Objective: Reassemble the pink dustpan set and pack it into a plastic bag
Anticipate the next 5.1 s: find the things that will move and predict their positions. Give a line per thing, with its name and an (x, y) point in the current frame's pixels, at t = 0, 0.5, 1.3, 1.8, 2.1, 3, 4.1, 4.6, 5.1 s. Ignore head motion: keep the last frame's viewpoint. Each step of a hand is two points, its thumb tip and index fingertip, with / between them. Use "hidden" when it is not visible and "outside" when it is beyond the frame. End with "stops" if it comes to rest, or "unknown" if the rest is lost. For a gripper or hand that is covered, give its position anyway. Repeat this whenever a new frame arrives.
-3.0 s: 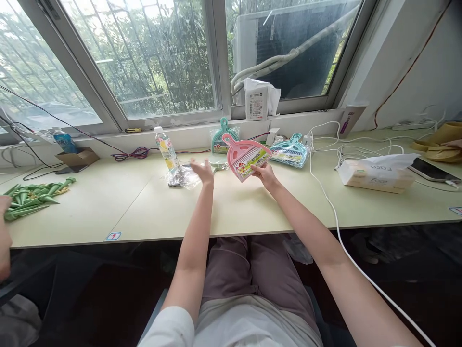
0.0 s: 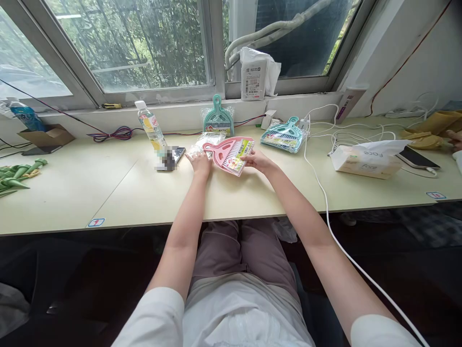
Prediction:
pink dustpan and brush set: (231, 154) (240, 151) (238, 153) (234, 153) (233, 152) (238, 147) (235, 144) (239, 140) (242, 138)
clear plastic bag: (203, 147) (205, 146) (206, 142) (211, 141) (214, 137) (221, 133) (227, 134) (234, 132) (237, 132)
left hand: (212, 157)/(206, 153) (203, 156)/(203, 156) (203, 150)/(205, 148) (201, 153)/(208, 145) (210, 151)/(215, 146) (218, 149)/(220, 145) (212, 142)/(196, 136) (231, 148)/(232, 142) (240, 156)/(233, 142)
right hand: (239, 159)/(239, 152) (247, 155)/(249, 150) (245, 157)/(247, 152) (241, 158)/(241, 152) (239, 158)/(241, 152) (239, 155)/(242, 151) (238, 152)/(243, 149) (241, 149)/(246, 146) (243, 149)/(249, 145)

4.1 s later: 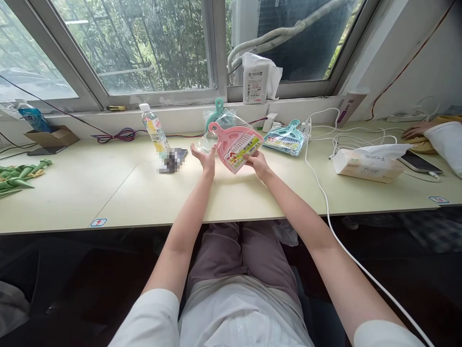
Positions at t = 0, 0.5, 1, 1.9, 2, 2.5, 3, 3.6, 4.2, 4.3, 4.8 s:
pink dustpan and brush set: (237, 147) (241, 142) (244, 141) (245, 141) (245, 141) (247, 139) (247, 138) (246, 140) (242, 139) (241, 141) (240, 143)
clear plastic bag: (230, 136) (236, 135) (239, 135) (241, 137) (242, 137) (244, 138) (247, 137) (245, 139) (242, 137) (241, 139) (239, 142)
left hand: (214, 144)/(198, 138) (233, 150)/(234, 145) (242, 158)/(235, 144) (243, 159)/(240, 150) (243, 159)/(240, 150) (236, 147)/(240, 146) (237, 147)/(238, 148) (236, 149)/(233, 151) (232, 149)/(235, 146) (234, 153)/(235, 147) (235, 155)/(233, 148)
right hand: (240, 154)/(244, 151) (243, 151)/(248, 148) (245, 151)/(251, 148) (245, 152)/(251, 149) (246, 151)/(252, 148) (246, 148)/(252, 146) (247, 148)/(253, 146) (247, 149)/(253, 146) (243, 147)/(249, 146) (243, 149)/(249, 147) (242, 152)/(248, 150)

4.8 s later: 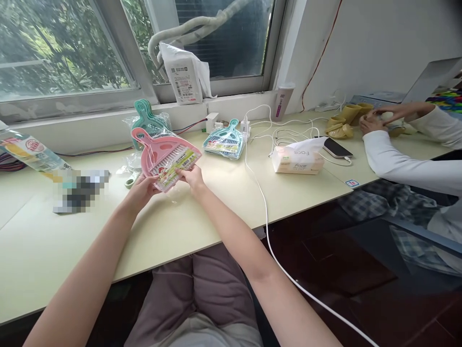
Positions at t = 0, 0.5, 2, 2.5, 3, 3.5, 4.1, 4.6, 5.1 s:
pink dustpan and brush set: (167, 160) (167, 159) (169, 159) (169, 160) (162, 165) (150, 169) (155, 176) stops
clear plastic bag: (166, 158) (166, 157) (168, 157) (168, 159) (161, 166) (150, 170) (155, 177) stops
left hand: (160, 177)/(160, 166) (160, 177)/(159, 165) (162, 179)/(161, 167) (160, 181)/(161, 169) (149, 177)/(154, 169) (138, 174)/(150, 168) (140, 179)/(151, 170) (142, 181)/(153, 171) unknown
right hand: (172, 169)/(181, 165) (176, 168)/(180, 164) (185, 160)/(187, 159) (186, 161)/(187, 160) (201, 164)/(195, 162) (178, 172)/(170, 163) (179, 168)/(175, 163) (176, 179)/(169, 172) (176, 184)/(171, 173)

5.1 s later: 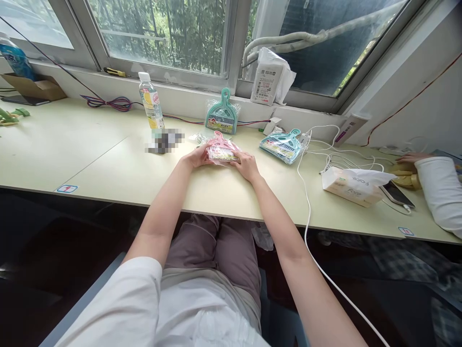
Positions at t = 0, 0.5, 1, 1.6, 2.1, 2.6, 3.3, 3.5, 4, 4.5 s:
pink dustpan and brush set: (220, 150) (220, 150) (220, 149) (223, 147) (225, 146) (230, 146) (227, 146) stops
clear plastic bag: (219, 150) (219, 151) (220, 150) (223, 148) (225, 147) stops

